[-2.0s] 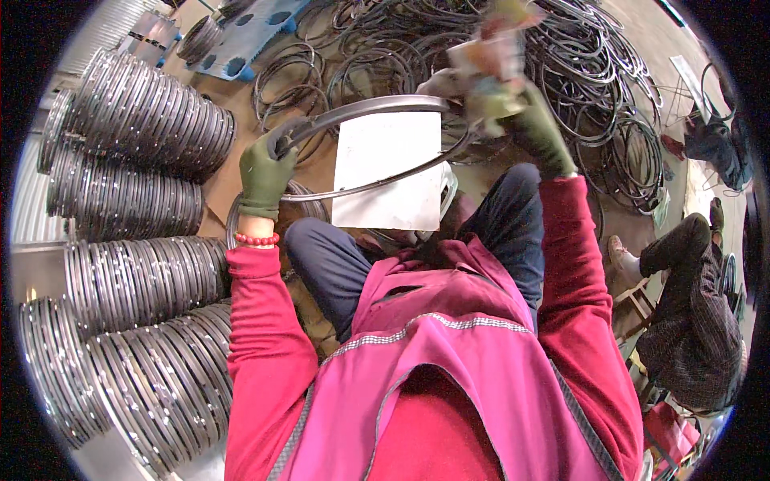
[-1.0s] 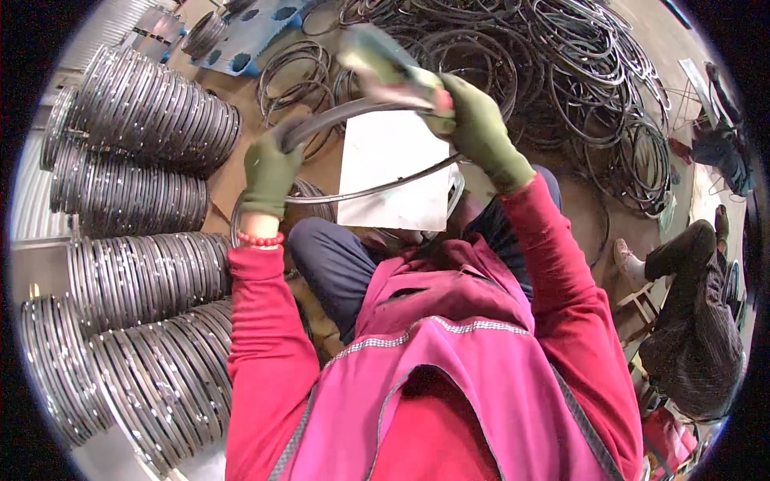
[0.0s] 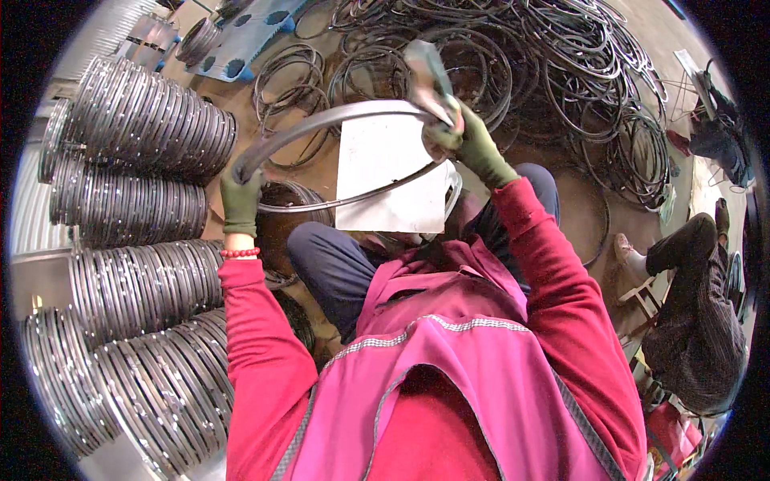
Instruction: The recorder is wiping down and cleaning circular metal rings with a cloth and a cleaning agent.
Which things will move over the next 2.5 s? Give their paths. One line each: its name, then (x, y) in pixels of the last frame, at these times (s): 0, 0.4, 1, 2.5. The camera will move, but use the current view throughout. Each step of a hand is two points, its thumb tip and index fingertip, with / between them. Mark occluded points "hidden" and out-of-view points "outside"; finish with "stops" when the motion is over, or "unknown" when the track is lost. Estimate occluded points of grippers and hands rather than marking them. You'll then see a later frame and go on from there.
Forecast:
multicolored cleaning cloth: (434, 96) (444, 52) (385, 105) (448, 107)
gray metal ring: (346, 156) (381, 132) (384, 155) (347, 160)
left hand: (263, 165)/(264, 149) (291, 146)/(271, 108) (340, 138)/(327, 111) (258, 164)/(257, 140)
right hand: (427, 126)/(430, 103) (457, 89)/(458, 67) (424, 118)/(422, 88) (427, 136)/(429, 116)

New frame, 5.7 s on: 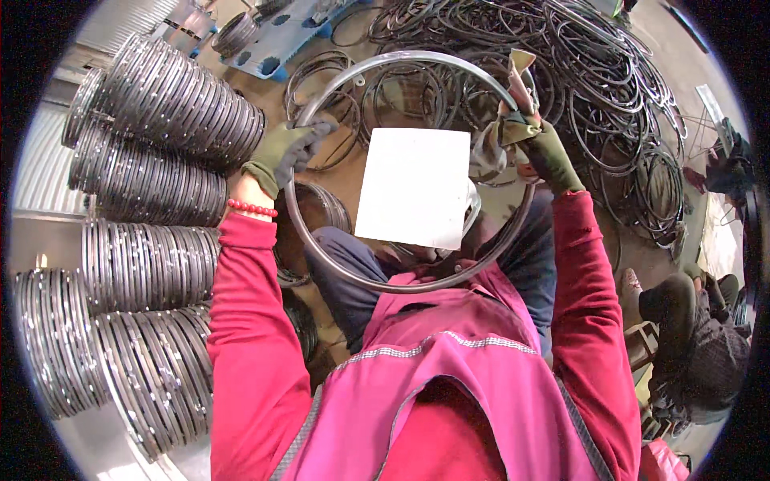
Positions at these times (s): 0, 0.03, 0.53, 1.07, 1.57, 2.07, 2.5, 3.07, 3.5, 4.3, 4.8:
multicolored cleaning cloth: (510, 114) (512, 115) (511, 104) (339, 147) (355, 142) (453, 105) (502, 174) (528, 182) (558, 155) (433, 141) (425, 186)
gray metal ring: (409, 172) (410, 173) (415, 164) (416, 187) (419, 191) (399, 183) (409, 172) (428, 174) (425, 164) (298, 90) (259, 227)
left hand: (325, 127)/(333, 129) (326, 129)/(334, 130) (329, 139)/(307, 97) (357, 153)/(348, 143) (361, 158)/(347, 145) (357, 160)/(353, 137) (340, 150)/(342, 130) (351, 153)/(346, 139) (331, 176)/(316, 154) (292, 217)/(304, 207) (252, 276)/(264, 276)
right hand: (519, 119)/(511, 113) (520, 120)/(511, 116) (505, 126)/(506, 102) (392, 163)/(386, 138) (411, 161)/(406, 131) (472, 148)/(469, 124) (503, 180)/(497, 171) (523, 178)/(518, 176) (553, 161)/(545, 153) (429, 160)/(423, 126) (425, 190)/(421, 185)

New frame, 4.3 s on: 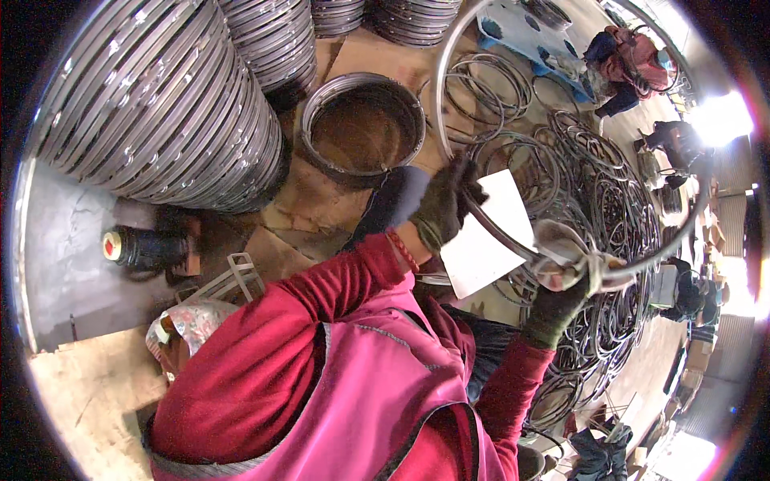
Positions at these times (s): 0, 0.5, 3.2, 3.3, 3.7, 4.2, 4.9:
multicolored cleaning cloth: (573, 260) (519, 256) (543, 352) (542, 366) (558, 331) (506, 202) (581, 227)
gray metal ring: (570, 127) (392, 104) (366, 125) stops
gray metal ring: hidden hidden (543, 187) (543, 187) (543, 187) (529, 171) (599, 194)
left hand: (458, 156)/(472, 165) (323, 116)/(330, 130) (489, 178)/(489, 171) (488, 215)/(489, 205) (474, 240)/(487, 224) (471, 248)/(482, 232) (477, 248)/(488, 232)
right hand: (556, 261)/(580, 248) (518, 259)/(514, 251) (537, 356)/(541, 353) (534, 367)/(541, 363) (562, 342)/(562, 332) (515, 208)/(518, 199) (598, 234)/(599, 230)

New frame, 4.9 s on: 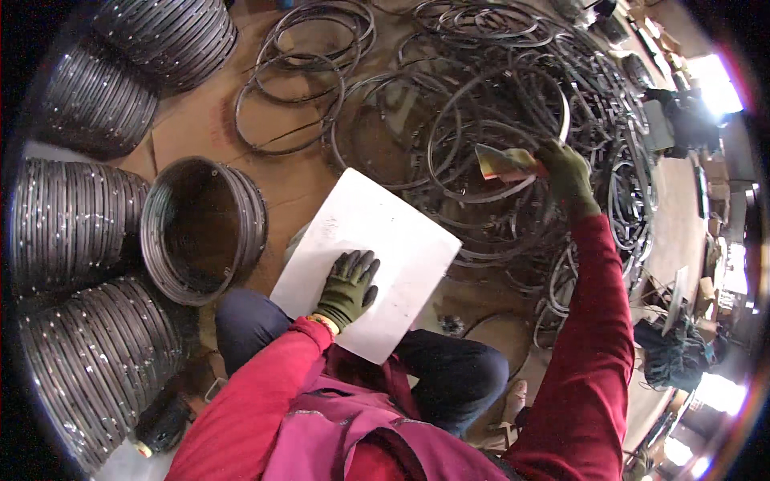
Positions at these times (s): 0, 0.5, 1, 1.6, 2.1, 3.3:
multicolored cleaning cloth: (510, 164) (669, 327) (563, 348) (525, 316) (514, 346) (536, 330)
gray metal ring: (498, 132) (625, 368) (479, 427) (432, 430) (430, 425) (442, 469)
left hand: (373, 288)/(376, 260) (374, 259)/(365, 220) (282, 200)/(293, 182) (214, 289)/(223, 257) (230, 248)/(247, 233) (370, 350)/(384, 290)
right hand: (542, 161)/(541, 152) (661, 345)/(653, 330) (553, 358)/(544, 347) (519, 331)/(516, 313) (508, 355)/(507, 339) (524, 342)/(534, 313)

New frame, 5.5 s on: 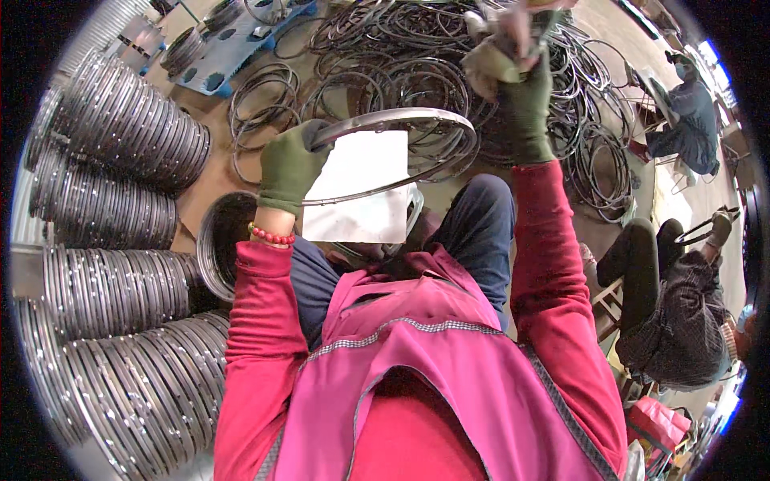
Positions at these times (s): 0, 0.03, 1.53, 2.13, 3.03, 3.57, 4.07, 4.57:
multicolored cleaning cloth: (505, 51) (494, 54) (388, 158) (366, 160) (427, 84) (393, 94) (379, 133) (421, 137)
gray metal ring: (385, 156) (386, 156) (377, 147) (372, 146) (366, 143) (362, 161) (368, 167) (379, 165)
left hand: (330, 138)/(325, 126) (331, 139)/(326, 127) (376, 128)/(348, 108) (350, 132)/(338, 103) (337, 132)/(324, 120) (346, 145)/(330, 128) (343, 155)/(335, 133) (351, 152)/(347, 134)
right hand: (499, 56)/(509, 41) (481, 62)/(494, 43) (395, 178)/(389, 140) (373, 166)/(371, 128) (443, 86)/(438, 70) (407, 94)/(440, 38) (405, 142)/(396, 105) (430, 156)/(430, 111)

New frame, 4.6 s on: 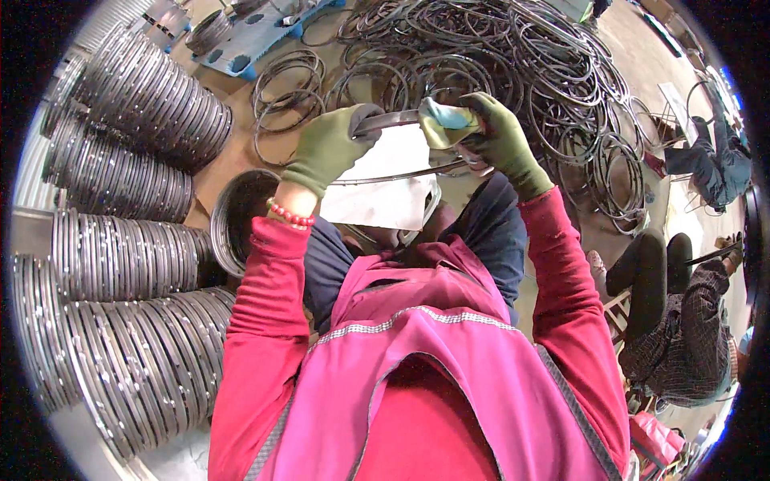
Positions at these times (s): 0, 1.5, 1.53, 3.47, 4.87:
multicolored cleaning cloth: (449, 124) (410, 125) (406, 129) (461, 137) (445, 142)
gray metal ring: (407, 147) (393, 153) (397, 154) (380, 132) (360, 139)
left hand: (381, 132)/(377, 115) (363, 132)/(356, 105) (365, 132)/(361, 106) (300, 121)/(310, 102) (288, 132)/(297, 112)
right hand: (456, 142)/(459, 99) (428, 139)/(426, 107) (420, 140)/(417, 108) (448, 136)/(450, 113) (433, 144)/(433, 117)

